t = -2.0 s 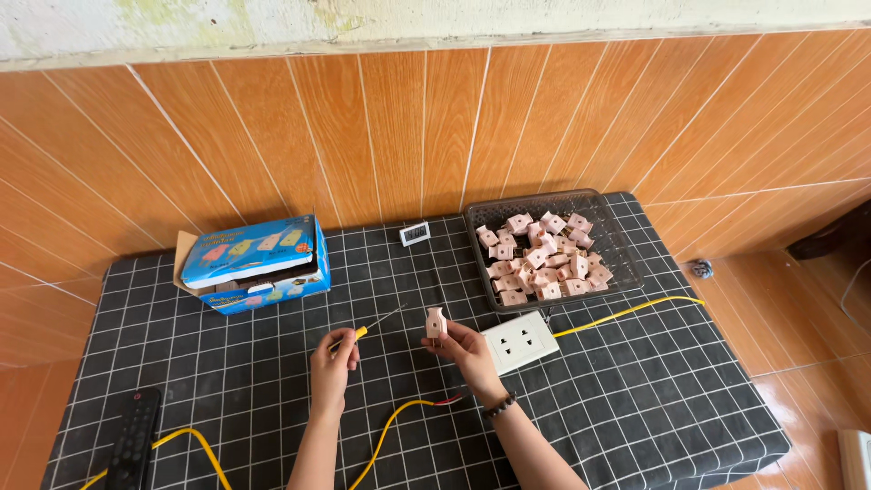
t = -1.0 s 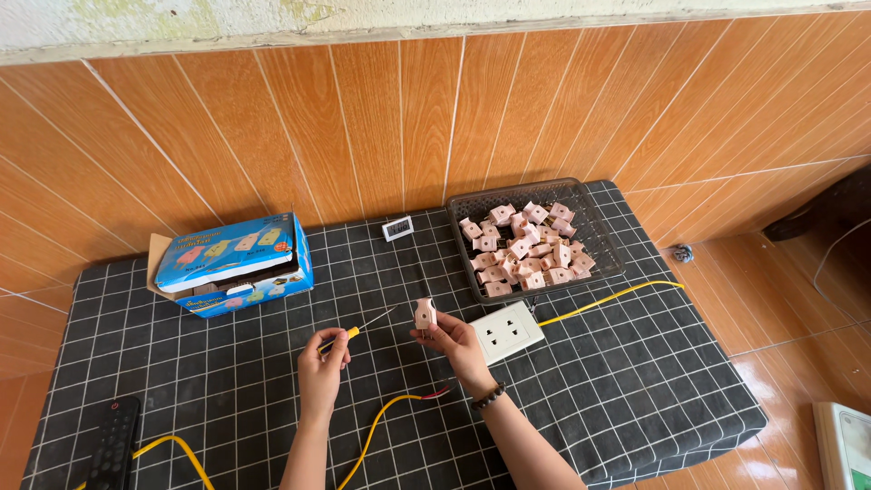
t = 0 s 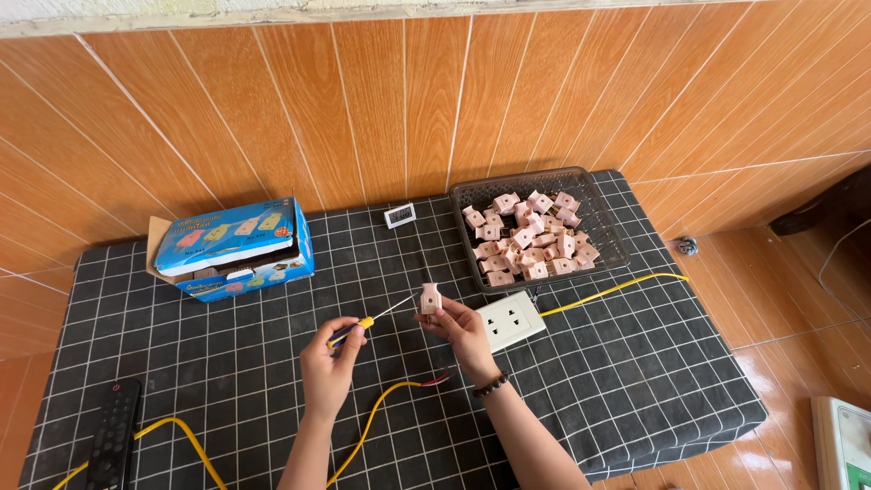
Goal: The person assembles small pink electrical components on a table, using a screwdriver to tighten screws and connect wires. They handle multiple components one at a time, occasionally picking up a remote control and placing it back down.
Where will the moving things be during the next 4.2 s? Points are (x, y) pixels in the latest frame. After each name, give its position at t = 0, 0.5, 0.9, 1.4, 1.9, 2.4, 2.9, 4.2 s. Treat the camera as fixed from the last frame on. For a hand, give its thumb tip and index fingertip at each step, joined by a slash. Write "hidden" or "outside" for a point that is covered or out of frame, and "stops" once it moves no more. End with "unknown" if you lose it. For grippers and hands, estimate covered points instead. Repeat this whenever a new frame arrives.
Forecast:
yellow and blue screwdriver: (366, 323) (391, 328) (400, 331) (401, 331) (383, 330) (377, 326) (380, 340) (396, 342)
left hand: (360, 332)/(359, 323) (391, 341)/(386, 328) (400, 342)/(397, 332) (401, 344)/(398, 333) (382, 341)/(377, 331) (381, 344)/(378, 327) (383, 351)/(381, 336) (402, 354)/(397, 339)

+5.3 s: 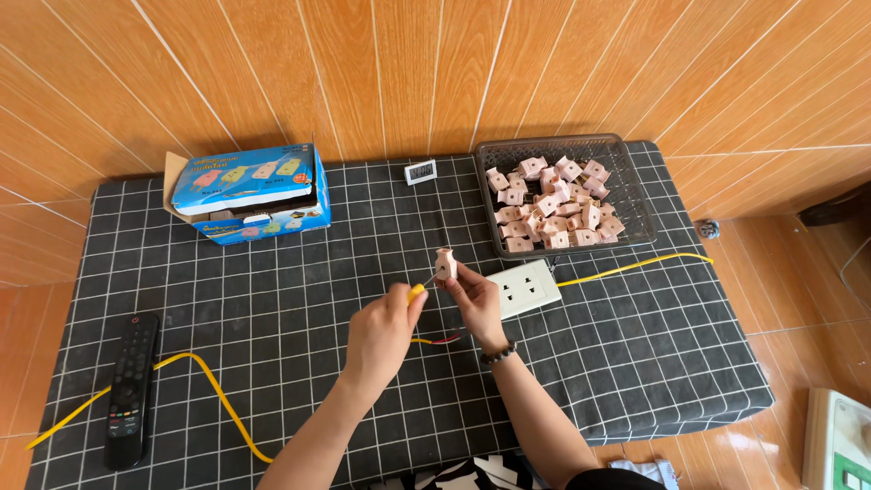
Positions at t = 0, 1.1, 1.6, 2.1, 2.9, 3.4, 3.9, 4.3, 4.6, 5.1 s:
left hand: (427, 299)/(406, 299) (408, 287)/(402, 292) (405, 281)/(399, 292) (398, 277)/(391, 298) (405, 284)/(401, 278) (406, 291)/(410, 280) (405, 285)/(408, 277) (404, 299)/(411, 268) (404, 289)/(403, 276) (406, 284)/(396, 282)

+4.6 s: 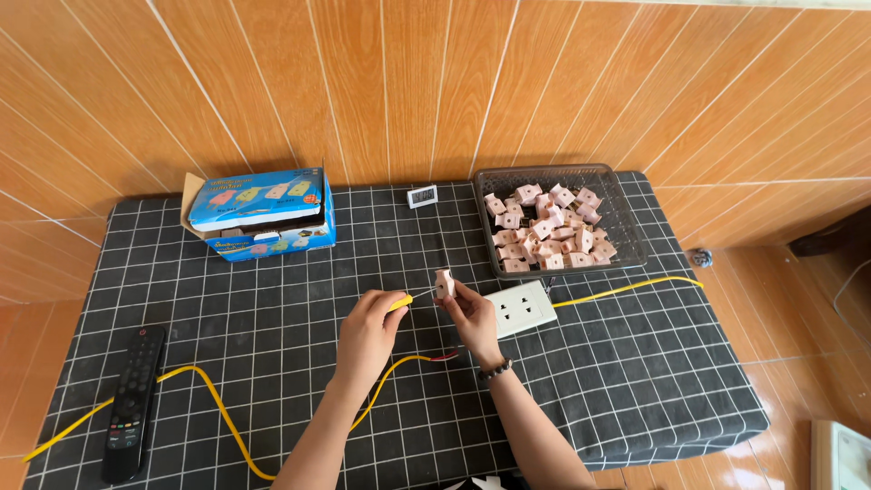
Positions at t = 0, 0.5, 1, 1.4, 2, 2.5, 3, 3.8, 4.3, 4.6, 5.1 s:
yellow and blue screwdriver: (406, 301) (413, 300) (414, 303) (409, 303) (403, 304) (396, 307) (392, 307) (382, 304) (376, 303) stops
left hand: (405, 309)/(405, 296) (406, 304)/(398, 301) (411, 302)/(401, 303) (400, 295)/(394, 306) (402, 310)/(407, 277) (389, 294)/(393, 281) (382, 290)/(381, 288) (380, 304)/(372, 287) (428, 309)/(425, 290) (447, 318)/(448, 279) (441, 316)/(431, 280)
right hand: (445, 296)/(451, 279) (446, 296)/(451, 278) (448, 296)/(452, 278) (447, 296)/(452, 278) (451, 293)/(455, 273) (445, 298)/(449, 277) (444, 298)/(449, 276) (440, 306)/(437, 287) (458, 300)/(439, 289) (458, 309)/(439, 301) (456, 303)/(442, 303)

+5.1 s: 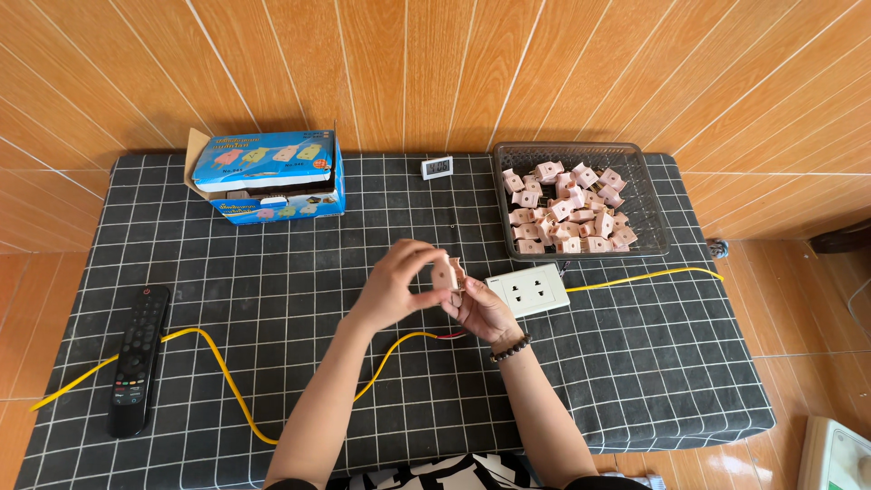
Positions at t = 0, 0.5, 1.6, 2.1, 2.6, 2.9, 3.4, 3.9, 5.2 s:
pink plug cover: (442, 274) (387, 261) (386, 259) (386, 259) (386, 259) hidden hidden hidden hidden
pink plug base: (457, 276) (458, 278) (460, 265) (468, 267) (469, 268) (443, 289) (442, 295) (452, 292) (459, 284)
yellow cable with stripped ends: (246, 415) (246, 415) (246, 415) (246, 415) (246, 415) (271, 397) (273, 386) (271, 385) (280, 374)
brass plug pin: hidden (468, 292) (469, 263) (478, 259) (477, 260) (445, 278) hidden hidden (472, 242)
brass plug pin: hidden (460, 293) (464, 257) (469, 254) (471, 255) (438, 279) (423, 285) stops
left hand: (451, 293)/(443, 255) (392, 275)/(381, 249) (453, 280)/(450, 277) (457, 299)/(444, 293) (467, 331)/(474, 326) (428, 243)/(437, 236) (424, 229)/(430, 216) (422, 236)/(424, 227) (438, 250)/(437, 241)
right hand: (466, 280)/(452, 278) (475, 272)/(451, 270) (469, 280)/(461, 256) (476, 268)/(467, 259) (477, 265)/(472, 252) (449, 276)/(444, 270) (437, 286)/(440, 281) (455, 278)/(452, 273) (484, 226)/(473, 231)

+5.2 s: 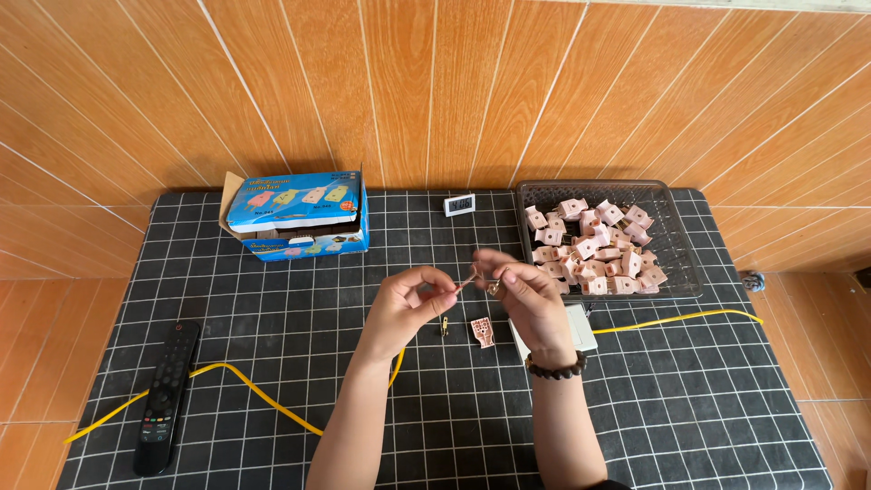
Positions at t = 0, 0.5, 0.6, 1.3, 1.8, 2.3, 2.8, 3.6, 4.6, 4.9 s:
brass plug pin: (493, 289) (474, 296) (468, 296) (467, 285) (483, 288) (481, 279) (476, 276) (478, 280) (479, 297) (473, 306)
left hand: (458, 298)/(457, 288) (456, 290)/(453, 278) (455, 288)/(454, 276) (431, 268)/(443, 263) (446, 284)/(446, 281) (455, 300)/(462, 299) (455, 303)/(463, 303) (451, 298)/(456, 295) (457, 299)/(460, 302) (457, 309)/(461, 299)
right hand: (504, 272)/(493, 278) (482, 283)/(472, 290) (474, 284)/(465, 291) (477, 273)/(466, 278) (496, 274)/(484, 270) (498, 277)/(490, 265) (485, 281)/(479, 269) (478, 287)/(482, 277) (487, 291)/(488, 290) (478, 302)/(481, 299)

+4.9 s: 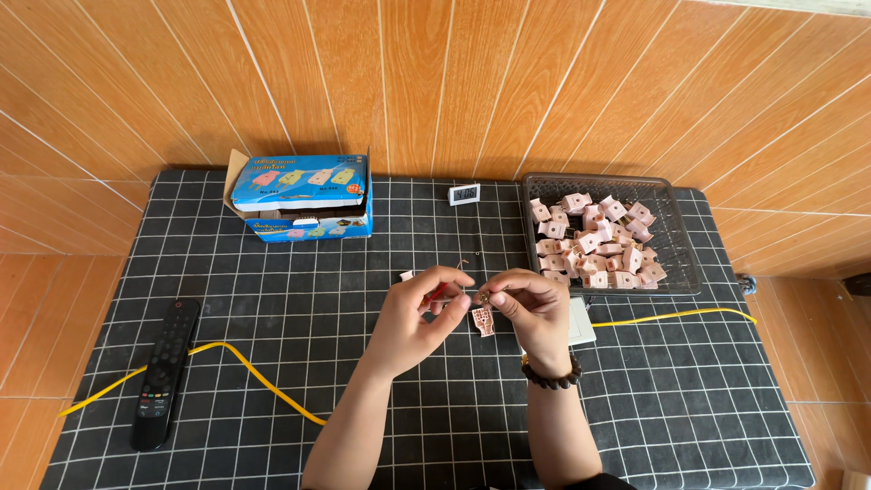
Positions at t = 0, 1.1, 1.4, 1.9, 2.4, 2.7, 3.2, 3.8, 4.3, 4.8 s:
brass plug pin: (482, 297) (475, 302) (474, 302) (487, 295) (482, 302) (477, 302) (473, 307) (543, 296) (502, 295) (496, 292)
left hand: (468, 298)/(472, 289) (470, 298)/(464, 303) (468, 296)/(464, 302) (475, 294)/(479, 293) (475, 296)/(475, 298) (473, 296)/(467, 302) (473, 303)/(470, 312) (470, 295)/(471, 296) (480, 310)/(486, 304) (487, 309)/(488, 310)
right hand: (487, 293)/(490, 290) (481, 314)/(475, 313) (481, 313)/(474, 311) (492, 292)/(488, 292) (484, 298)/(483, 296) (480, 302)/(476, 300) (482, 314)/(475, 314) (560, 288)/(553, 287) (515, 295)/(513, 287) (504, 301)/(504, 291)

